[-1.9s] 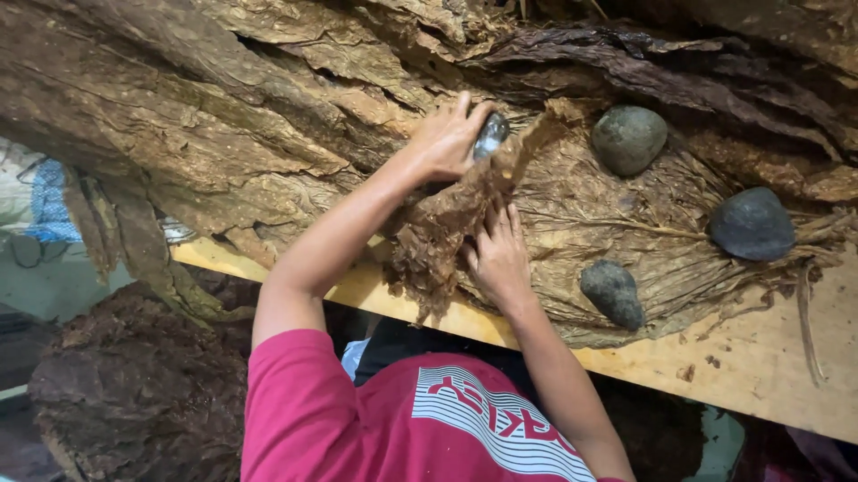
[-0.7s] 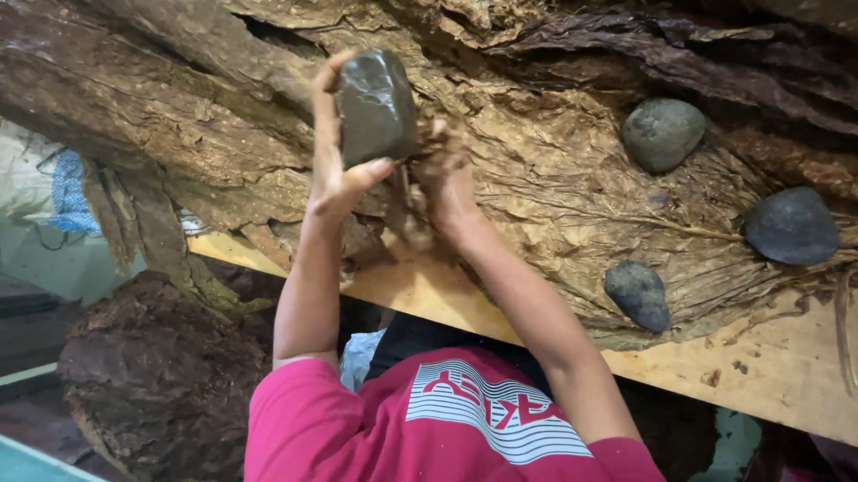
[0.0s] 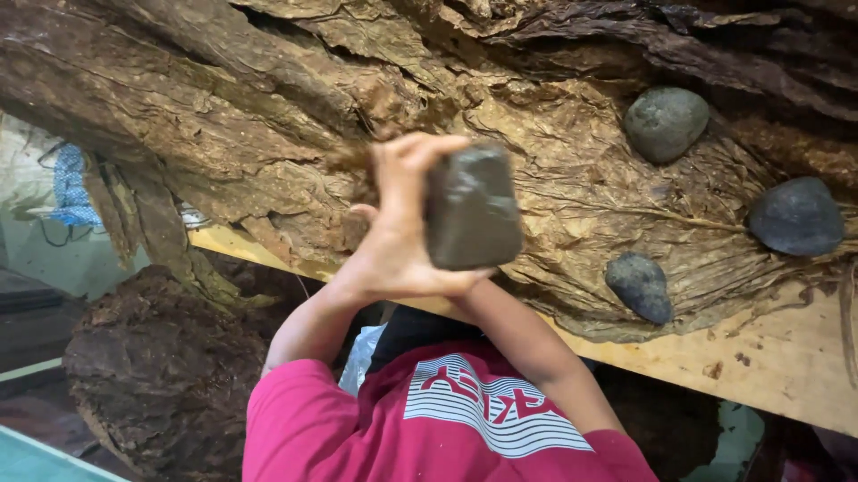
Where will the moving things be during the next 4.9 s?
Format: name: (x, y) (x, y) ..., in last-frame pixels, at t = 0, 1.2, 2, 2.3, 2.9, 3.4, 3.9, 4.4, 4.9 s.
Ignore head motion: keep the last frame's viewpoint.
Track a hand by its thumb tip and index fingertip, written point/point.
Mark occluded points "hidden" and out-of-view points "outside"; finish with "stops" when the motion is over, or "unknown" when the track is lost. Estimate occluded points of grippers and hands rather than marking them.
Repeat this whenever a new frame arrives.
glossy dark square stone: (473, 208) (447, 166) (452, 160) stops
broad light brown tobacco leaf: (570, 208) (571, 201) (575, 203) (586, 205) (593, 210) (599, 212) (589, 202) (599, 196) (607, 196)
left hand: (485, 268)/(455, 145) (426, 201)/(449, 122) (438, 216)/(443, 186) (459, 259)/(464, 261) (445, 283)/(448, 285) (550, 273)/(556, 209) (520, 137)/(526, 137) (579, 59)/(548, 58) (571, 46)/(540, 43)
right hand: (388, 206)/(393, 194) (486, 269)/(459, 244) (495, 315)/(487, 302) (531, 307)/(542, 285) (567, 319)/(553, 310) (556, 339)/(547, 332) (532, 284)/(539, 263) (473, 299)/(491, 247) (480, 298)/(496, 247)

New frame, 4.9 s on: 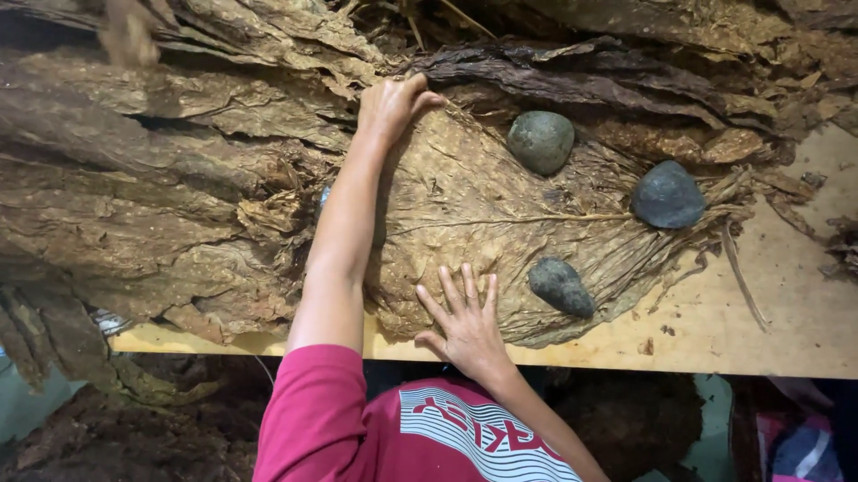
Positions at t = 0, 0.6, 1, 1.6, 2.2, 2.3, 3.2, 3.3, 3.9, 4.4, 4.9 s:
broad light brown tobacco leaf: (493, 221) (534, 235) stops
long dark brown tobacco leaf: (563, 78) (563, 78) (563, 78) (581, 77) (463, 70) (486, 99) (464, 150) (472, 154) (469, 181) (507, 200) (478, 250)
left hand: (441, 99)/(417, 101) (487, 179)/(466, 137) (495, 185)/(464, 133) (553, 67)/(553, 64) outside (470, 24)/(461, 11) (482, 214)/(443, 165) (488, 223)/(447, 167) (417, 226)/(401, 189) (402, 256)/(392, 229) (430, 260)/(414, 232)
right hand: (414, 339)/(418, 287) (414, 342)/(416, 293) (412, 339)/(417, 289) (420, 338)/(423, 293) (454, 326)/(456, 296) (490, 306)/(490, 286) (496, 236)/(503, 225) (511, 236)/(518, 228) (583, 232)/(592, 224) (664, 236)/(668, 228) (603, 248)/(605, 239)

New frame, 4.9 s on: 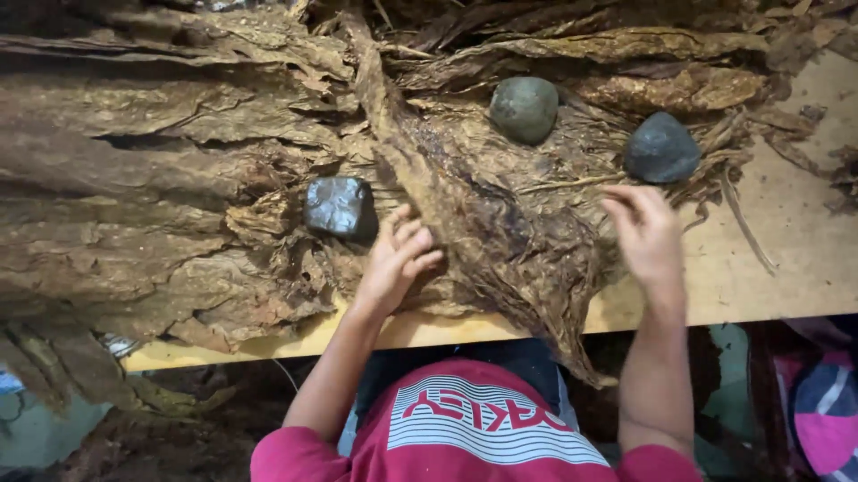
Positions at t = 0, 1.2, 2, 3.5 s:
long dark brown tobacco leaf: (476, 221) (516, 222) (510, 291) (491, 189)
left hand: (428, 237)/(409, 211) (449, 248)/(434, 236) (455, 265)/(458, 253) (462, 258)/(458, 229)
right hand: (600, 202)/(602, 193) (595, 184)/(610, 165) (596, 267)/(612, 227) (635, 209)/(633, 212)

